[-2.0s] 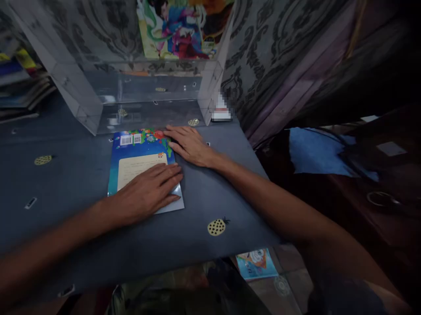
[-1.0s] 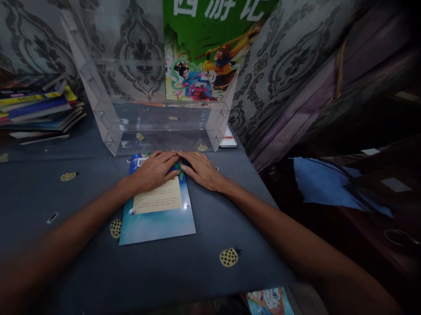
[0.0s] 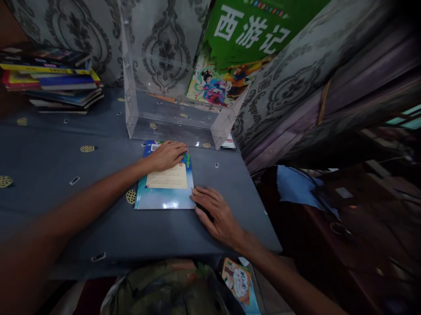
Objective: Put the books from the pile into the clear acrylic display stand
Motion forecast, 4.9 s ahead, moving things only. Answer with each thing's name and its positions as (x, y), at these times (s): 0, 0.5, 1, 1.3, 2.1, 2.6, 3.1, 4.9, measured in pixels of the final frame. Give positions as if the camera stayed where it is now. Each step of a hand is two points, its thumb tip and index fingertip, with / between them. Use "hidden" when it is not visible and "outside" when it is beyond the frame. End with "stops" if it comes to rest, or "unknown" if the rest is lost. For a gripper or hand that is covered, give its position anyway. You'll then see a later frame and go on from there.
teal children's book with cartoon carp cover: (166, 174) (166, 174) (166, 174) (166, 174) (166, 174) (166, 179) (181, 167) outside
left hand: (184, 155)/(188, 151) (182, 155)/(185, 153) (182, 155)/(185, 154) (180, 154)/(185, 152) (136, 162)/(154, 159) (135, 172)/(160, 178) (151, 157)/(162, 149) outside
right hand: (196, 209)/(186, 199) (142, 243)/(138, 216) (170, 232)/(163, 206) (184, 220)/(177, 197) (183, 160)/(180, 147) (184, 161)/(181, 147) (194, 152)/(183, 150) (292, 29)/(279, 28)

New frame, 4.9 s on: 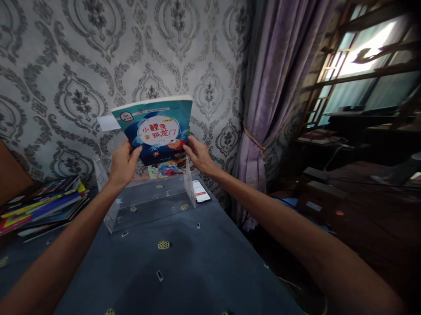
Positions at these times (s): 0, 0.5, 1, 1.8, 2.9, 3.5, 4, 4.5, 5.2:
teal children's book with cartoon carp cover: (158, 133) (164, 138) (163, 142) (166, 152) stops
left hand: (141, 147)/(140, 143) (146, 149)/(144, 148) (147, 151)/(143, 147) (150, 155)/(139, 139) (146, 160)/(140, 147) (142, 179)/(147, 169) (76, 192)/(80, 183) (68, 190)/(62, 185) (53, 207)/(58, 201)
right hand: (181, 145)/(178, 143) (184, 149)/(181, 148) (183, 153)/(182, 153) (186, 155)/(184, 149) (188, 161)/(184, 151) unknown

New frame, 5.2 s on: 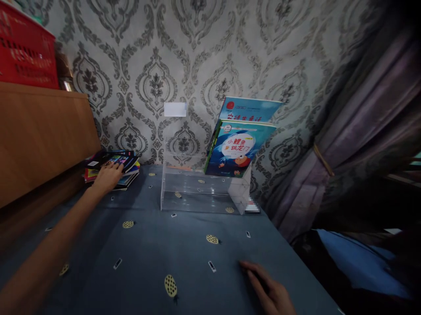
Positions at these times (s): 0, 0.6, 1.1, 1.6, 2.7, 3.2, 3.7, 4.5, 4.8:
dark blue military sports book: (112, 160) (110, 216) (130, 244) (204, 251) (207, 265) (204, 264) (208, 264) (211, 257) (214, 257)
left hand: (121, 172)/(123, 169) (118, 229)/(127, 219) (147, 268)/(155, 252) (233, 291)/(231, 274) (197, 231)/(190, 231) (198, 233)/(196, 228) (198, 234)/(201, 227) (181, 224)/(193, 230) (180, 225)/(193, 230)
right hand: (246, 270)/(238, 266) (245, 272)/(235, 267) (229, 262)/(218, 257) (221, 243)/(211, 239) (225, 243)/(214, 235) (217, 257)/(209, 239) (232, 238)/(227, 240) (206, 251)/(197, 243) (197, 255)/(184, 251)

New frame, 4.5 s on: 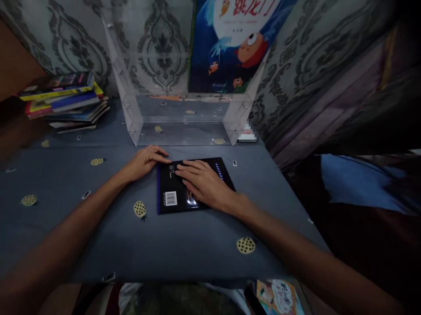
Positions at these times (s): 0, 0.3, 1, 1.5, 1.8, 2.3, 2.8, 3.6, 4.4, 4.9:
dark blue military sports book: (194, 185) (193, 185) (192, 187) (192, 187) (192, 187) (193, 187) (197, 183) (193, 185) (189, 194) (189, 208)
left hand: (157, 158)/(171, 163) (157, 159)/(172, 163) (158, 160)/(171, 164) (159, 161)/(171, 165) (173, 163)/(182, 165) (214, 168)/(225, 168) (228, 202)/(244, 207) (211, 214)/(219, 197) (166, 209)/(162, 202) (137, 220)/(128, 227)
right hand: (182, 180)/(174, 174) (171, 184)/(158, 182) (178, 216)/(158, 215) (223, 166)/(210, 160) (225, 160)/(212, 155) (231, 153)/(216, 150) (227, 156)/(214, 151) (214, 172)/(207, 162) (222, 195)/(212, 191) (230, 236)/(221, 203)

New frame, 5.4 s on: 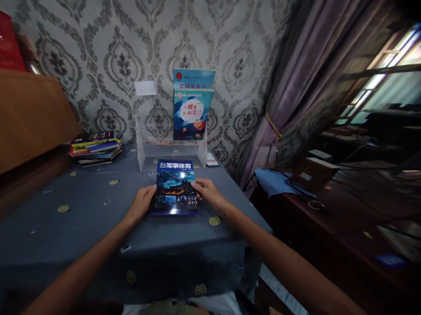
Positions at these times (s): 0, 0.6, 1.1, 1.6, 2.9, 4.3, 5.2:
dark blue military sports book: (175, 186) (178, 194) (179, 195) (180, 194) (180, 185) (177, 186) (178, 190)
right hand: (188, 181)/(193, 189) (177, 189)/(172, 185) (175, 190)/(171, 181) (192, 174)/(186, 171) (192, 172)/(186, 170) (188, 214)/(180, 200) (179, 177)/(176, 173)

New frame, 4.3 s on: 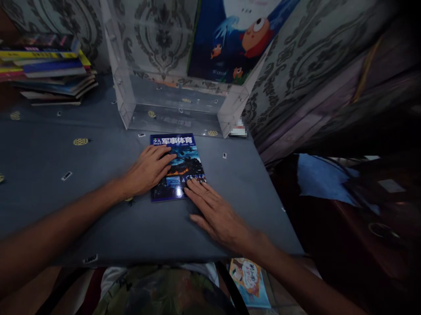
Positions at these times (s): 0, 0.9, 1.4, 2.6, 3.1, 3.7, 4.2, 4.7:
dark blue military sports book: (178, 166) (178, 168) (177, 170) (157, 174) stops
left hand: (170, 165)/(176, 157) (169, 165)/(177, 157) (168, 163)/(168, 149) (181, 186)/(180, 171) (182, 183)/(179, 176) (182, 185)/(178, 174) (179, 182)/(178, 176) (185, 183)/(180, 173)
right hand: (189, 214)/(179, 189) (183, 147)/(179, 139) (187, 149)/(186, 139) (203, 145)/(198, 157) (206, 140)/(199, 152) (203, 145)/(197, 156) (206, 144)/(198, 159) (194, 154)/(197, 169)

